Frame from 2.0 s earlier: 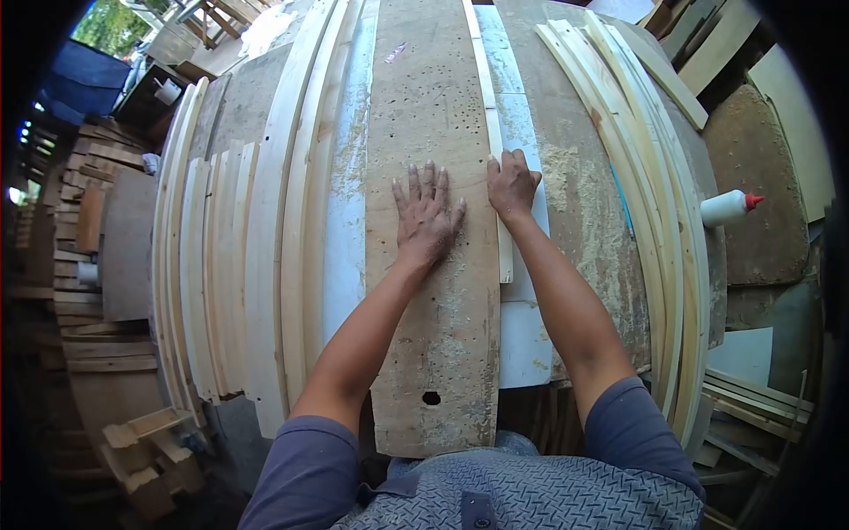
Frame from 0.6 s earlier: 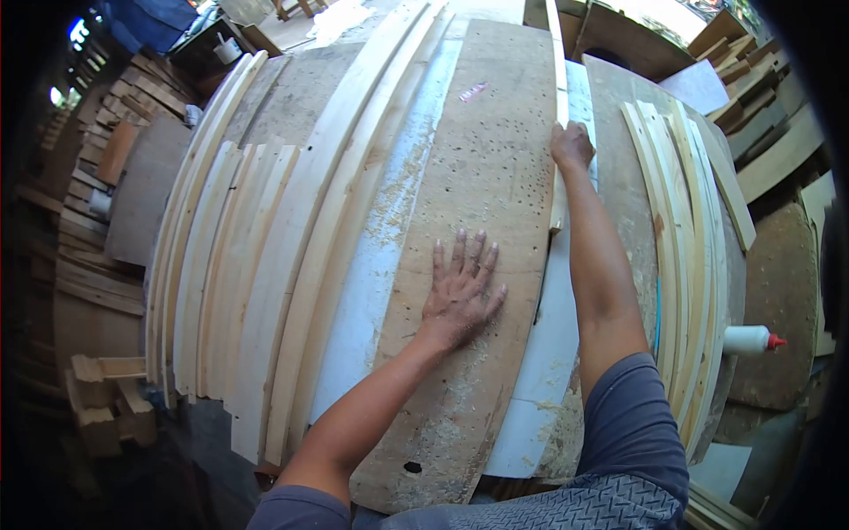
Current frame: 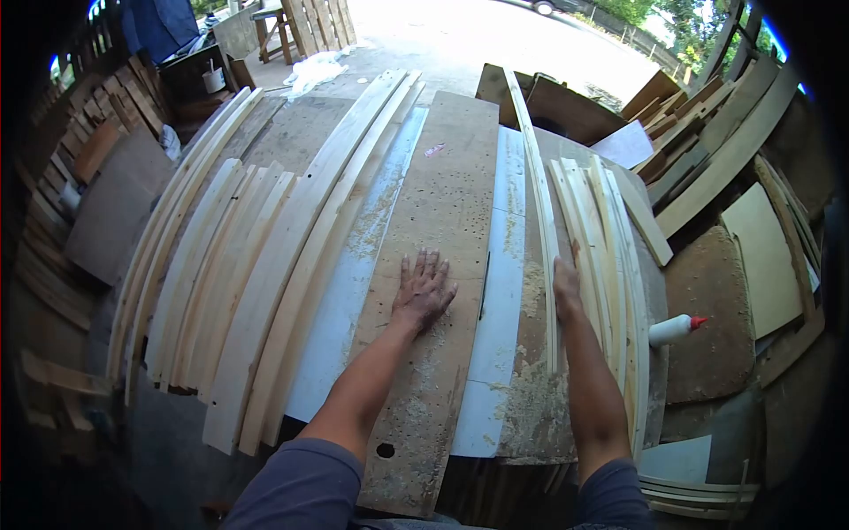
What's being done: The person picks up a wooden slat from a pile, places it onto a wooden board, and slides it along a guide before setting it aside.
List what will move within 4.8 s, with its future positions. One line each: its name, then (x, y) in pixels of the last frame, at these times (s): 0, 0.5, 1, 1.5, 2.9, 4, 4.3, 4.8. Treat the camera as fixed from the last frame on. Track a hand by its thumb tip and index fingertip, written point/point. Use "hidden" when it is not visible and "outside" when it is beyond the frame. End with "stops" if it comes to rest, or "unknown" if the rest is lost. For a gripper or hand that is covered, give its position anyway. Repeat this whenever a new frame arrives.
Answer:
long pale wooden slat: (541, 201) (469, 285) (195, 250) (166, 223) (147, 249) stops
long pale wooden slat: hidden hidden hidden hidden (568, 409) (467, 428) (469, 413) (463, 403)
left hand: (453, 286)/(443, 259) (431, 426)/(432, 383) (175, 291)/(175, 270) (152, 309)/(147, 301) (460, 464)/(464, 447) (485, 453)/(479, 408) (493, 418)/(492, 370) (477, 401)/(481, 361)
right hand: (558, 257)/(555, 270) (481, 488)/(455, 497) (298, 443)/(296, 434) (417, 505)/(408, 498) (529, 523)/(557, 502) outside outside outside

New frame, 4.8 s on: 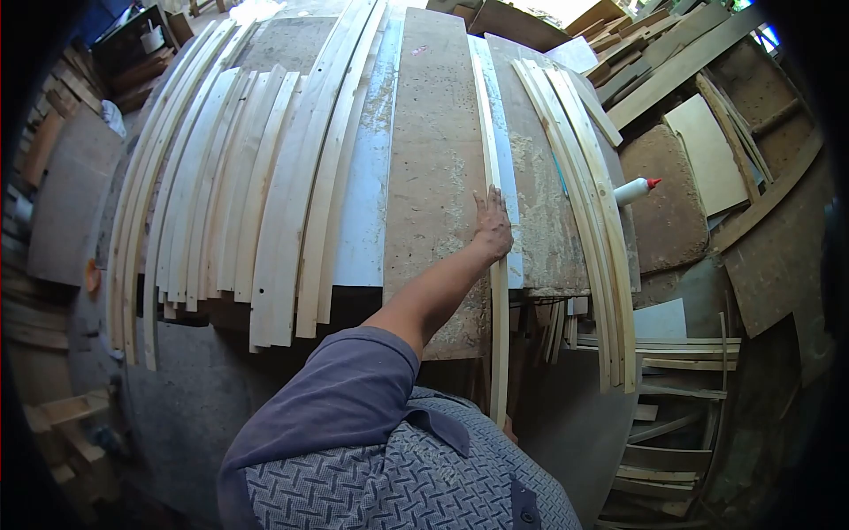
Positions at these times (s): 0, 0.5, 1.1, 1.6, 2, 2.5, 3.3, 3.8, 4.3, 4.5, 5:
long pale wooden slat: (497, 228) (495, 218) (494, 213) (499, 194) (503, 181) (510, 165) (510, 141) (518, 127) (505, 120) (501, 117) (494, 108)
left hand: (505, 230)/(501, 196) (503, 236)/(499, 198) (504, 230)/(498, 193) (503, 213)/(498, 176) (501, 190)/(497, 156) (499, 172)/(496, 142) (495, 143)/(492, 116) (497, 138)/(485, 118) (461, 160)/(452, 138) (462, 160)/(451, 137) unknown
right hand: (497, 425)/(505, 413) (490, 414)/(499, 402) (484, 415)/(495, 402) (491, 392)/(499, 382) (501, 364)/(505, 355) (504, 331)/(513, 318) (506, 290)/(510, 282) (503, 251)/(504, 247) (496, 209)/(499, 209) (493, 192)/(496, 193) (488, 160)/(491, 165)

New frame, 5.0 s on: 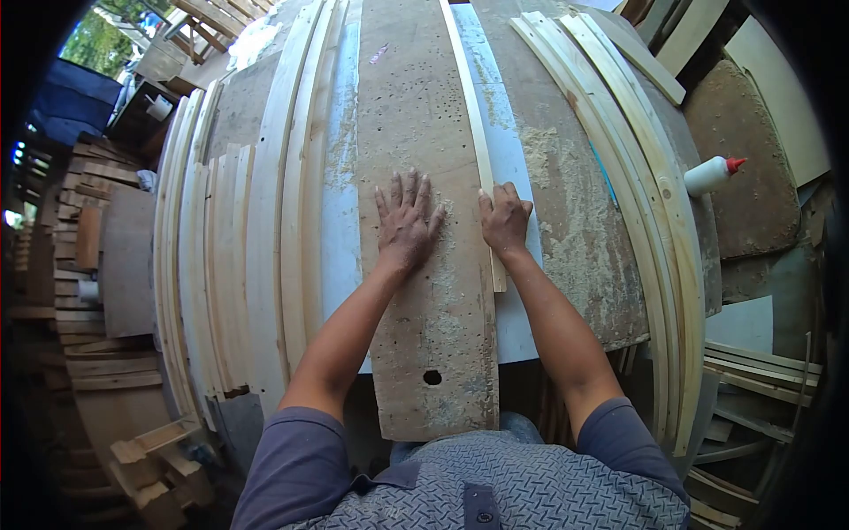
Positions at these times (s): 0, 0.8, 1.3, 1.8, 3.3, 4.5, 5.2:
long pale wooden slat: (475, 113) (466, 84) (453, 46) (449, 22) (151, 292) hidden hidden
long pale wooden slat: hidden hidden hidden hidden (625, 356) (700, 229) (697, 230)
right hand: (482, 194)/(491, 196) (471, 127)/(480, 133) (462, 86)/(474, 90) (468, 66)/(481, 74) (418, 421)/(413, 414) (692, 376)/(708, 367) (683, 390)/(703, 381)

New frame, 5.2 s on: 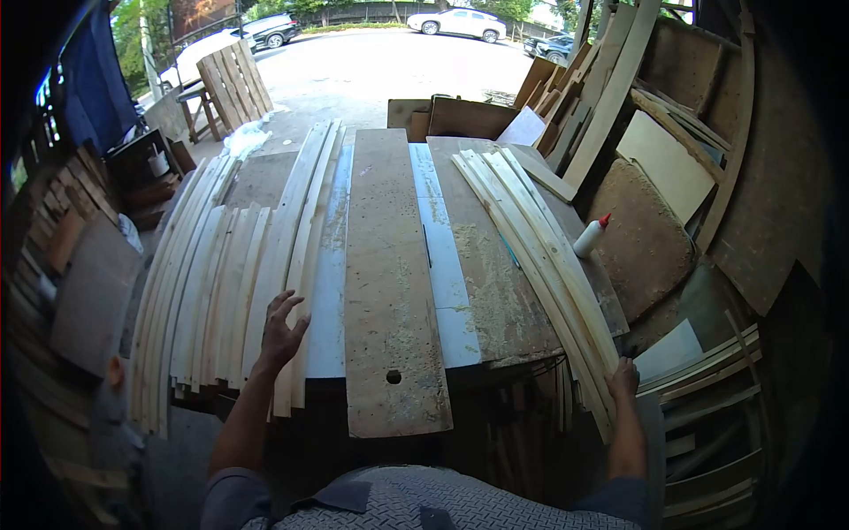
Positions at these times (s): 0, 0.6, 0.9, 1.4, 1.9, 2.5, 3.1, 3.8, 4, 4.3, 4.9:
long pale wooden slat: (561, 245) (585, 282) (588, 307) (549, 291) (452, 313) (422, 304) (419, 300) (415, 297) (416, 296) stops
left hand: (308, 318)/(300, 300) (320, 333)/(316, 318) (322, 338)/(320, 323) (335, 347)/(332, 333) (379, 353)/(377, 338) (466, 326)/(458, 296) (461, 322)/(452, 291) stops
right hand: (607, 376)/(621, 363) (608, 371)/(616, 366) (612, 362)/(610, 371) (589, 378)/(586, 391) (520, 420)/(515, 432) (487, 450)/(485, 458) (474, 455)/(476, 464) (469, 450)/(469, 457) (469, 449)/(470, 457) (469, 449)/(469, 457) (475, 450)/(478, 459)

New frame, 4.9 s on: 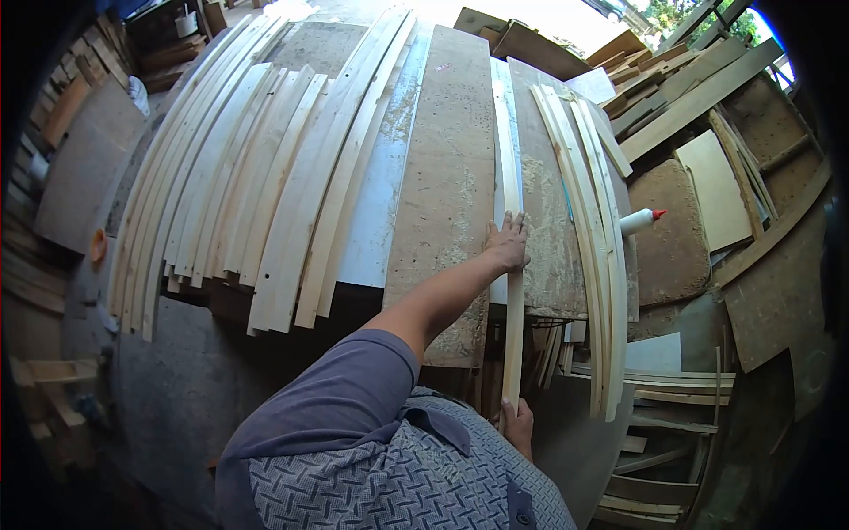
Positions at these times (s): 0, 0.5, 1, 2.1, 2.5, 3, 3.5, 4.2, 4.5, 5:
long pale wooden slat: (515, 232) (512, 234) (512, 233) (508, 233) (504, 229) (502, 231) (499, 222) (505, 205) (506, 197) (510, 186)
left hand: (526, 259)/(522, 224) (524, 255)/(518, 221) (526, 260)/(523, 225) (523, 256)/(516, 218) (518, 245)/(510, 211) (512, 246)/(506, 213) unknown
right hand: (505, 399)/(503, 407) (499, 404)/(506, 407) (515, 394)/(498, 410) (493, 398)/(498, 404) (488, 398)/(496, 401) (480, 395)/(489, 398) (477, 394)/(486, 394) (490, 364)/(495, 361) (491, 355)/(497, 349) (498, 328)/(504, 321)

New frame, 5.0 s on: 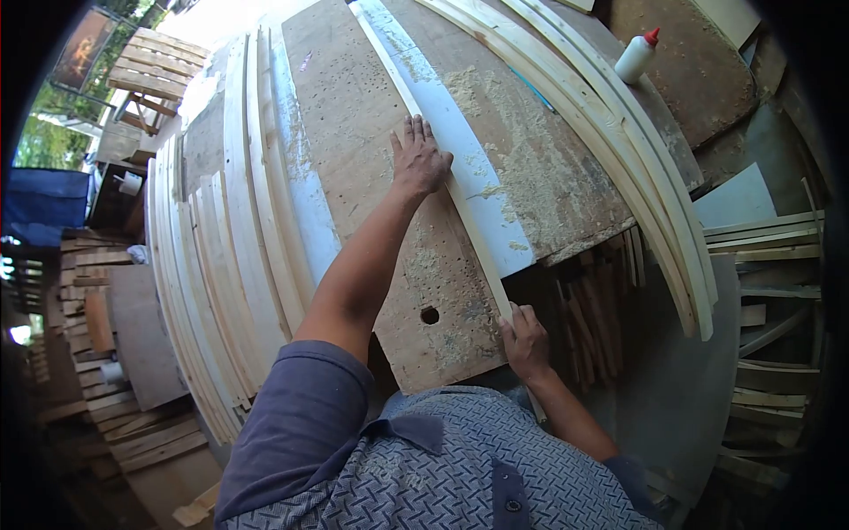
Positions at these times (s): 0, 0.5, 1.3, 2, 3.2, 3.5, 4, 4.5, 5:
long pale wooden slat: (427, 143) (417, 117) (414, 103) (403, 92) (382, 56) (376, 44) (360, 20) (418, 25) (263, 178)
left hand: (446, 152)/(421, 120) (431, 121)/(408, 95) (378, 157)/(358, 141) unknown
right hand: (504, 320)/(512, 305) (490, 283)/(499, 270) (451, 199)/(461, 201) (416, 127)/(428, 131) (382, 63)/(394, 65) (376, 52)/(388, 53) (366, 33)/(381, 34) (469, 47)/(470, 61) (379, 262)/(376, 278)

